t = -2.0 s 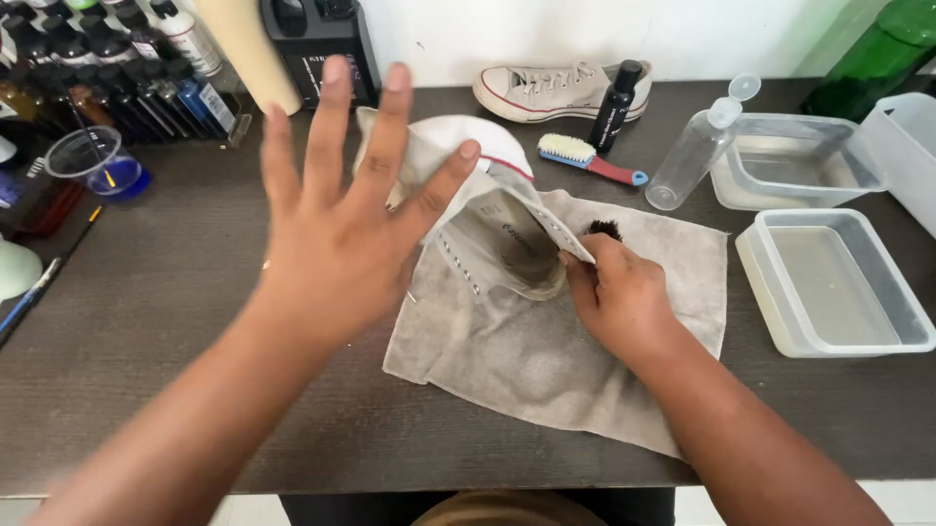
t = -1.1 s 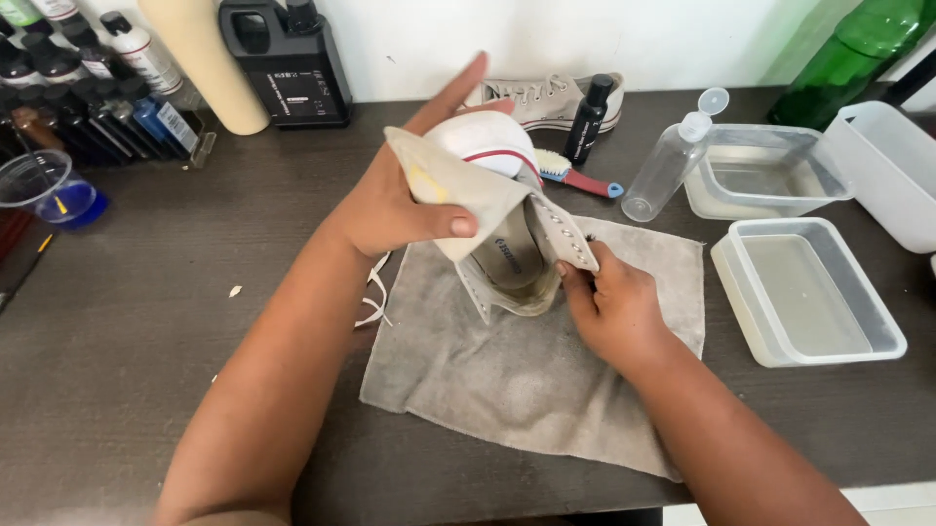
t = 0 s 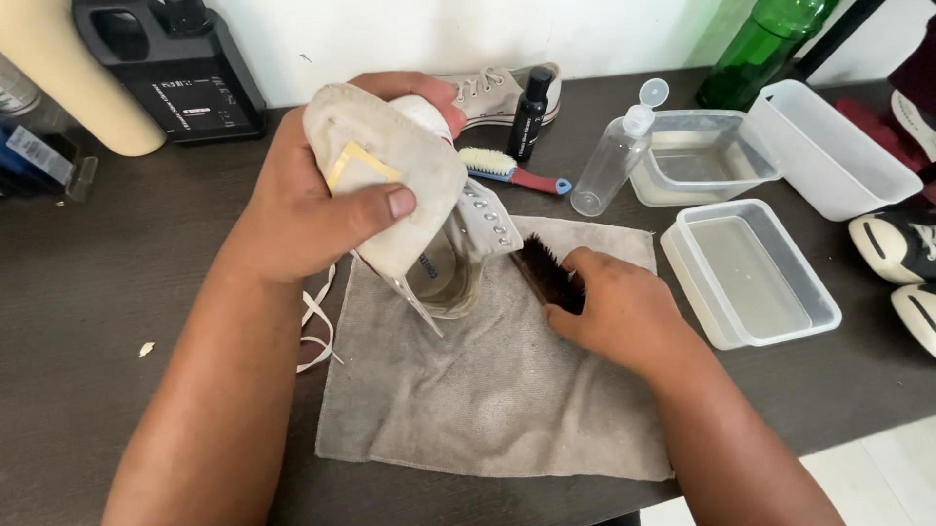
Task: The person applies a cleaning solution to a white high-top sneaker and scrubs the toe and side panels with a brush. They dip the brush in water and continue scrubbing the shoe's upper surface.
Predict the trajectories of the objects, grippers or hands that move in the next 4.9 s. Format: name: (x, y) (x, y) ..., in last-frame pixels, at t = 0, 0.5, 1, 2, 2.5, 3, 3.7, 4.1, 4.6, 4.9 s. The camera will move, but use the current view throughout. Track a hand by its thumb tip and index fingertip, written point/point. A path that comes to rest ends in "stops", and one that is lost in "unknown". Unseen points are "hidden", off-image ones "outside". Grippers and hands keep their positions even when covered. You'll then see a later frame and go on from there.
clear flip-cap bottle: (611, 164) (611, 164) (608, 158) (630, 179) (621, 185) stops
left hand: (412, 202)/(438, 103) (406, 194)/(436, 97) (408, 197)/(437, 135) (429, 204)/(453, 99) (439, 213)/(462, 113) (437, 213)/(460, 114) (439, 214)/(463, 123) (441, 214)/(465, 126) (441, 211)/(462, 144) (441, 211)/(462, 144)
right hand: (553, 313)/(569, 278) (602, 189)/(654, 148) (595, 179)/(619, 122) (623, 231)/(587, 209) (625, 241)/(577, 217) (625, 241)/(573, 224) (631, 242)/(573, 225) (631, 244)/(568, 228) (617, 238)/(566, 231) (618, 241)/(566, 232)

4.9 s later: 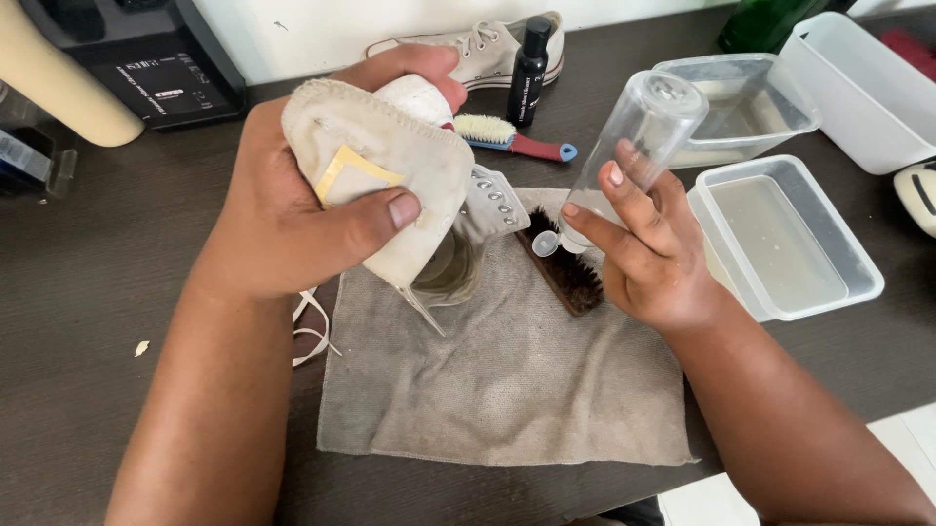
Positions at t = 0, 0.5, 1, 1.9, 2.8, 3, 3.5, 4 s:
left hand: (416, 200)/(438, 118) (421, 203)/(441, 102) (420, 200)/(440, 92) (417, 199)/(441, 100) (416, 199)/(438, 108) (418, 200)/(438, 95) stops
right hand: (630, 216)/(571, 209) (621, 225)/(565, 216) (635, 226)/(576, 220) (643, 237)/(577, 226) (624, 250)/(576, 226) (625, 252)/(575, 226) (630, 247)/(578, 224) (619, 240)/(576, 219)

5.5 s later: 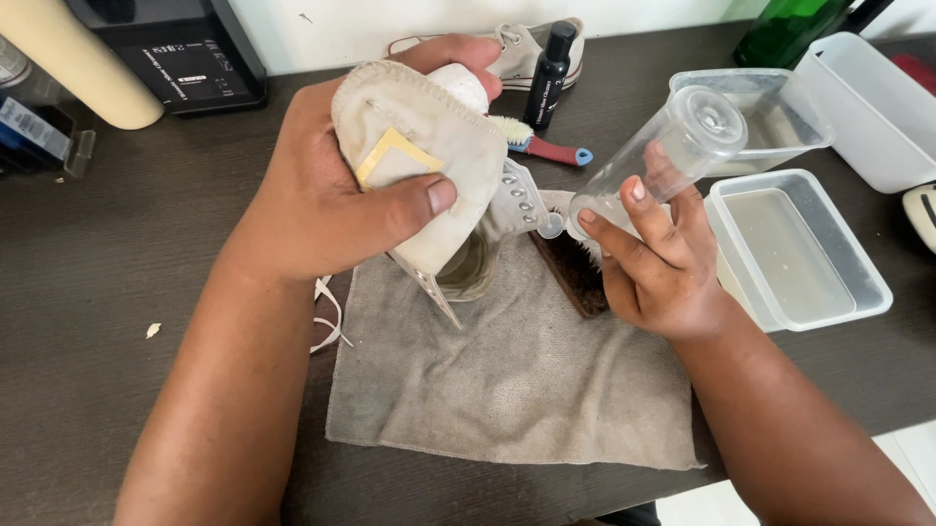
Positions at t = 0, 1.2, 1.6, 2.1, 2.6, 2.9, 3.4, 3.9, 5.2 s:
clear flip-cap bottle: (660, 161) (646, 158) (645, 161) (652, 159) (640, 162) (643, 160) (644, 159) (633, 163) (640, 157)
right hand: (633, 234)/(586, 214) (616, 231)/(575, 214) (615, 232)/(575, 215) (620, 229)/(578, 215) (615, 234)/(570, 222) (614, 231)/(572, 220) (606, 232)/(574, 216) (602, 231)/(572, 213) (598, 221)/(583, 200)

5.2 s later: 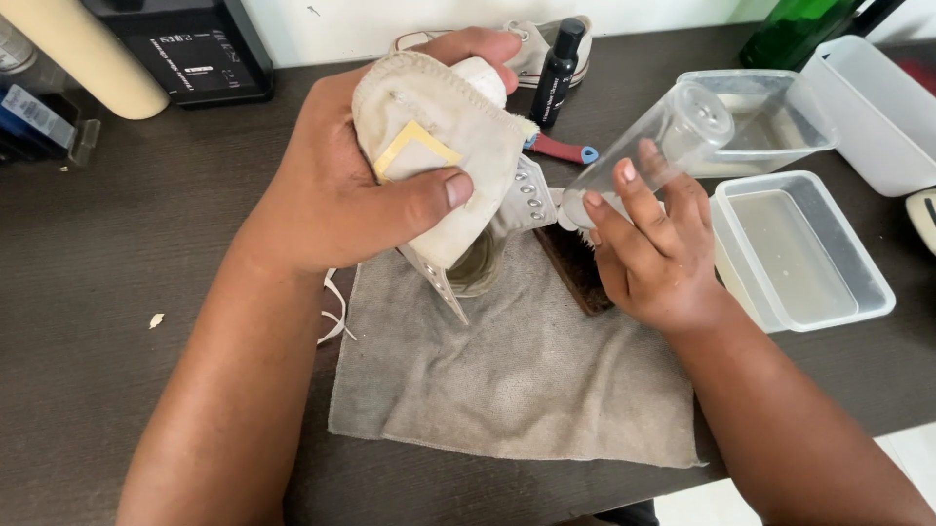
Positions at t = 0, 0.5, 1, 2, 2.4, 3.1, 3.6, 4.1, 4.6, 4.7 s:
white unlaced sneaker: (455, 174) (456, 176) (454, 175) (454, 176) (454, 176) (456, 184) (460, 191) stops
clear flip-cap bottle: (649, 155) (652, 155) (678, 156) (648, 156) (669, 141) (667, 129) (653, 124) stops
left hand: (473, 182)/(500, 81) (470, 181)/(497, 88) (468, 182)/(495, 88) (471, 181)/(498, 81) (469, 182)/(495, 79) (474, 188)/(506, 63) (479, 197)/(511, 61) (479, 197)/(513, 68) stops
right hand: (606, 218)/(592, 197) (621, 217)/(583, 199) (633, 209)/(606, 197) (620, 217)/(593, 198) (631, 207)/(634, 159) (649, 145)/(704, 98) (657, 127)/(672, 107) (653, 124)/(670, 105) (652, 131)/(680, 103) (649, 139)/(702, 107)

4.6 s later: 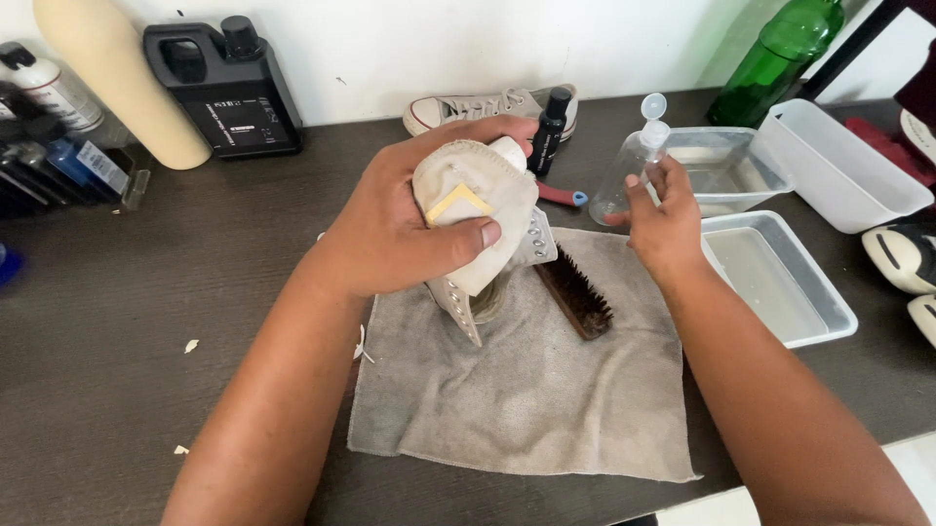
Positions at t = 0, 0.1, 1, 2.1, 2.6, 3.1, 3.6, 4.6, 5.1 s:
brown wooden brush with dark bristles: (573, 291) (573, 291) (602, 292) (807, 262) (775, 272) (786, 268) (846, 230) (850, 243) (852, 239)
left hand: (493, 230)/(521, 130) (492, 231)/(521, 131) (495, 230)/(521, 138) (485, 235)/(509, 145) (479, 234)/(503, 145) (477, 232)/(500, 138) stops
right hand: (633, 179)/(656, 156) (631, 186)/(675, 159) (602, 322)/(620, 293) (769, 241)/(815, 198) (727, 268)/(752, 261) (734, 260)/(749, 245) (828, 221)/(876, 191) (818, 240)/(869, 214) (818, 239)/(858, 211)

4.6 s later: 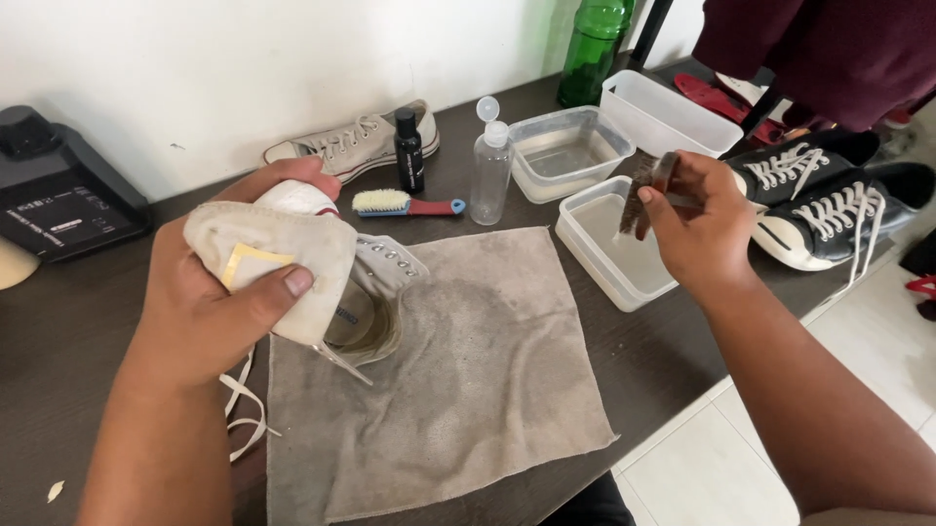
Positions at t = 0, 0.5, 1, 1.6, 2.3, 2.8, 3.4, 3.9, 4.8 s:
left hand: (310, 274)/(313, 176) (308, 275)/(309, 177) (308, 272)/(311, 174) (308, 273)/(314, 178) (308, 271)/(311, 173) (306, 271)/(305, 177) (302, 270)/(304, 171) (301, 272)/(299, 173) (296, 265)/(298, 163)
right hand: (649, 191)/(680, 159) (648, 190)/(670, 159) (657, 188)/(680, 161) (668, 187)/(689, 164) (665, 187)/(690, 163) (661, 187)/(686, 159) (653, 194)/(679, 164) (660, 199)/(698, 168) (659, 214)/(704, 178)

